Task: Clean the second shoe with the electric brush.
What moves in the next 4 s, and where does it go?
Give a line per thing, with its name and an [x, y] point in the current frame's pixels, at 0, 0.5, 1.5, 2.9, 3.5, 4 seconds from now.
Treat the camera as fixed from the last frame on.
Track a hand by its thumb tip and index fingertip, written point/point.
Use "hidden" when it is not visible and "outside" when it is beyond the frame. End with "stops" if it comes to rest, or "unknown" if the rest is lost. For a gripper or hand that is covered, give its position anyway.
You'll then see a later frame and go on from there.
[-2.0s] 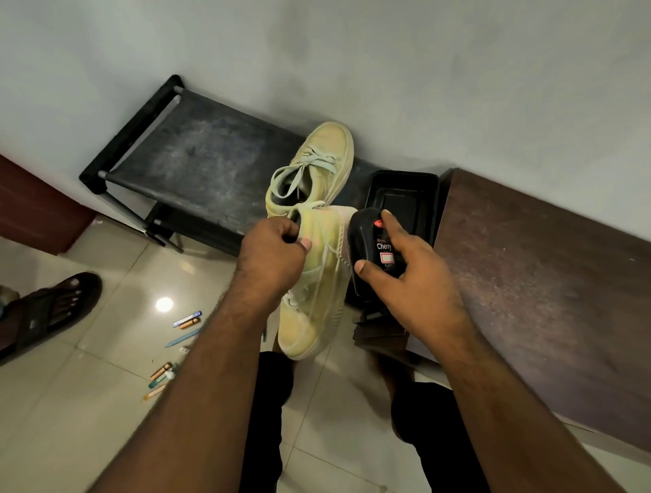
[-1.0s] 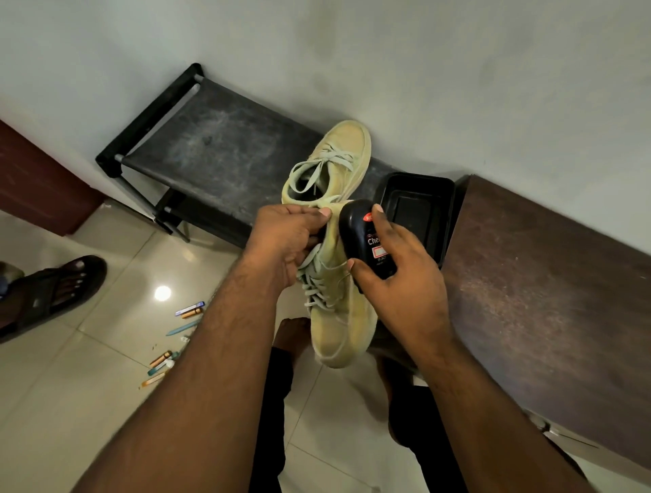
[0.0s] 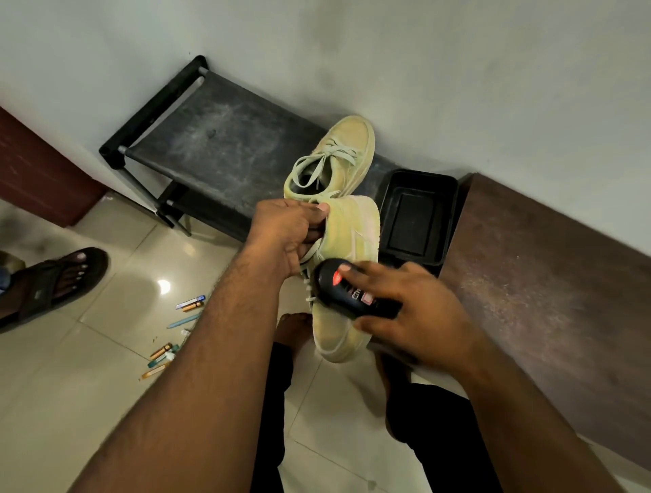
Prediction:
pale yellow sneaker: [344, 269] [343, 269] [338, 281] [345, 276] stops
black shoe brush with red logo: [353, 291] [364, 294] [369, 232] [389, 214] [402, 284] [391, 267]
right hand: [352, 319]/[338, 257] [377, 317]/[345, 265] [344, 244]/[378, 178] [370, 225]/[406, 163] [379, 297]/[422, 233] [376, 285]/[407, 217]

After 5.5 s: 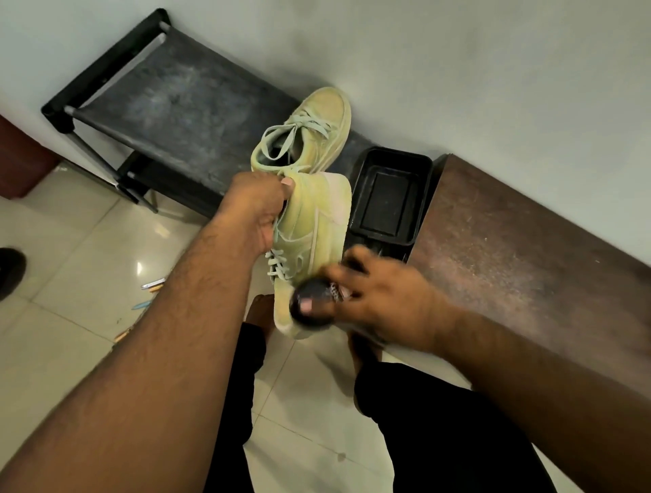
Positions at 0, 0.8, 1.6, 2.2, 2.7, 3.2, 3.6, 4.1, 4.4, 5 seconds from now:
pale yellow sneaker: [310, 249] [309, 249] [306, 247] [307, 239] [307, 243] [314, 236] [315, 236] [307, 234] stops
black shoe brush with red logo: [328, 298] [365, 235] [341, 241] [327, 268] [343, 245] [364, 223] [363, 218] [346, 228] [353, 217] [361, 225]
left hand: [290, 183]/[296, 176] [301, 177]/[311, 180] [292, 177]/[299, 183] [288, 177]/[296, 183] [290, 176]/[305, 178] [287, 168]/[302, 176] [298, 172]/[309, 178] [288, 170]/[301, 176] [293, 169]/[305, 175] [296, 171]/[302, 177]
right hand: [353, 314]/[302, 294] [338, 258]/[377, 191] [319, 262]/[354, 196] [306, 295]/[324, 227] [322, 272]/[355, 205] [343, 237]/[390, 180] [334, 235]/[391, 181] [316, 249]/[362, 185] [327, 239]/[377, 173] [337, 252]/[373, 185]

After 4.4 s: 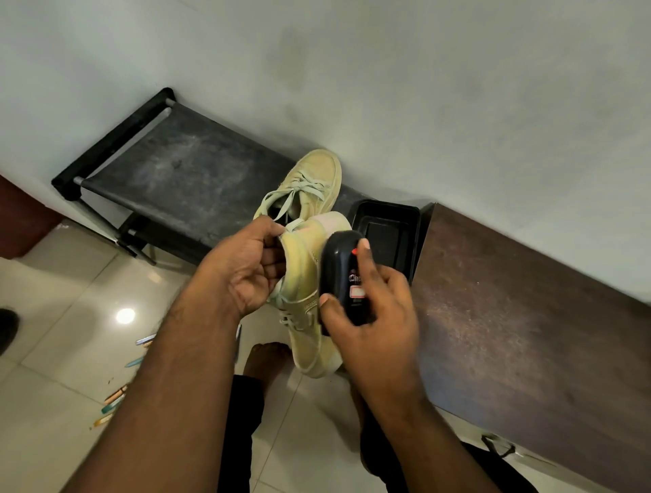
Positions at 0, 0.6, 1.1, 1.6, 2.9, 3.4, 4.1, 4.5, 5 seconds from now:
pale yellow sneaker: [306, 291] [306, 291] [294, 283] [303, 290] [287, 309] [287, 310] [283, 300] [277, 297] [291, 290]
black shoe brush with red logo: [347, 278] [355, 287] [338, 292] [352, 266] [345, 281] [344, 275] [370, 298] [333, 317] [304, 310]
left hand: [288, 231]/[300, 236] [291, 233]/[298, 239] [271, 229]/[278, 234] [287, 232]/[295, 235] [304, 260]/[308, 263] [305, 259]/[307, 260] [292, 250]/[288, 259] [290, 246]/[283, 249] [291, 254]/[293, 258]
right hand: [323, 301]/[367, 236] [333, 314]/[364, 247] [319, 316]/[344, 250] [335, 289]/[363, 229] [325, 291]/[352, 239] [321, 284]/[351, 232] [362, 326]/[359, 268] [345, 345]/[308, 306] [321, 330]/[283, 301]

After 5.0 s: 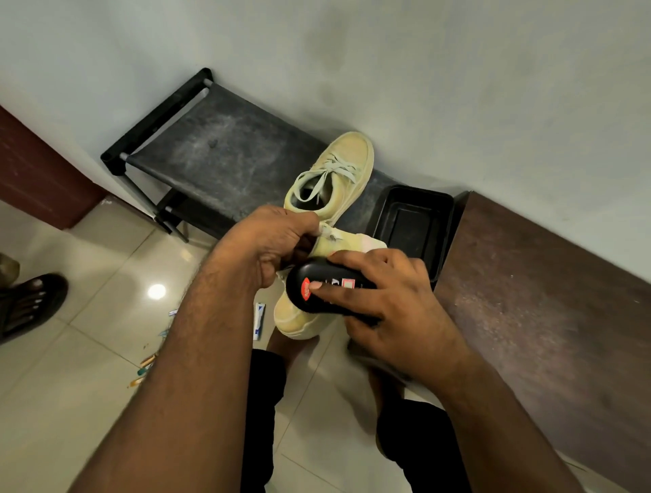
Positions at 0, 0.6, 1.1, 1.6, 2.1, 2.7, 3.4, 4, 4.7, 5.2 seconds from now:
pale yellow sneaker: [320, 269] [317, 282] [316, 276] [318, 280] [319, 281] [308, 279] [318, 278] [319, 285] [323, 279] [290, 270]
black shoe brush with red logo: [334, 288] [393, 270] [370, 277] [390, 253] [401, 251] [391, 262] [381, 269] [358, 262] [379, 255] [352, 263]
left hand: [322, 234]/[324, 237] [318, 232]/[322, 234] [315, 230]/[317, 230] [332, 226]/[324, 233] [325, 231]/[318, 232] [317, 229]/[307, 230] [321, 239]/[308, 241] [320, 246]/[309, 248] [323, 240]/[311, 243] [281, 228]/[261, 225]
right hand: [349, 308]/[313, 278] [400, 297]/[380, 256] [375, 304]/[354, 260] [385, 284]/[383, 231] [395, 271]/[394, 227] [385, 276]/[383, 237] [383, 271]/[385, 239] [365, 258]/[371, 231] [376, 250]/[385, 231] [349, 274]/[368, 235]

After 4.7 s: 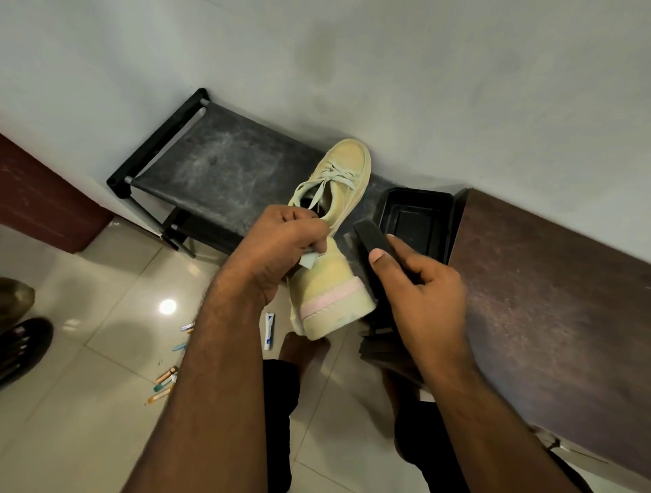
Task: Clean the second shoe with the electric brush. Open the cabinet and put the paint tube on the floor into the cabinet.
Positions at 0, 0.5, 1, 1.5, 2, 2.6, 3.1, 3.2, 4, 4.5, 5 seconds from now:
pale yellow sneaker: [328, 288] [293, 279] [293, 285] [200, 296] [225, 203] [264, 164] [263, 174] [258, 176] stops
black shoe brush with red logo: [381, 259] [354, 269] [362, 290] [330, 277] [321, 227] [408, 218] [407, 222] [405, 220] [406, 225] [387, 229] [388, 236]
left hand: [324, 249]/[313, 253] [283, 241]/[264, 238] [279, 248]/[258, 247] [233, 276]/[201, 270] [178, 212]/[185, 182] [247, 203]/[243, 206] [248, 211]/[248, 188] [294, 198]/[290, 171] [352, 247]/[350, 249] [347, 254]/[335, 258] [433, 419]/[432, 408]
right hand: [378, 255]/[386, 236] [352, 281]/[368, 241] [356, 288]/[368, 259] [319, 291]/[333, 249] [305, 233]/[325, 195] [393, 224]/[427, 176] [394, 229]/[422, 191] [393, 228]/[419, 192] [389, 229]/[422, 203] [372, 237]/[411, 219] [504, 413]/[525, 372]

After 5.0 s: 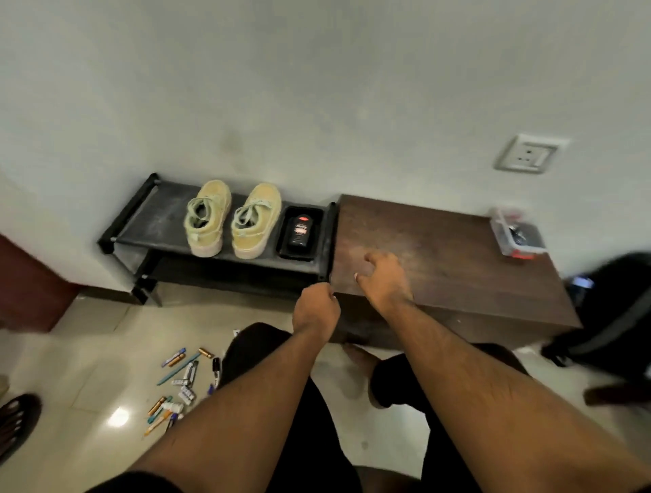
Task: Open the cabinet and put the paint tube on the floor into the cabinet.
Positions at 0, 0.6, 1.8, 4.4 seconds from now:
brown wooden cabinet door: [364, 323] [364, 323] [364, 330] [322, 344]
brown wooden cabinet door: [490, 331] [490, 331] [522, 338] [592, 375]
left hand: [331, 293]/[333, 293] [430, 339]/[417, 325] [433, 359]/[430, 355] [346, 371]/[339, 331]
right hand: [356, 273]/[365, 257] [468, 341]/[462, 334] [464, 332]/[445, 312] [431, 357]/[423, 345]

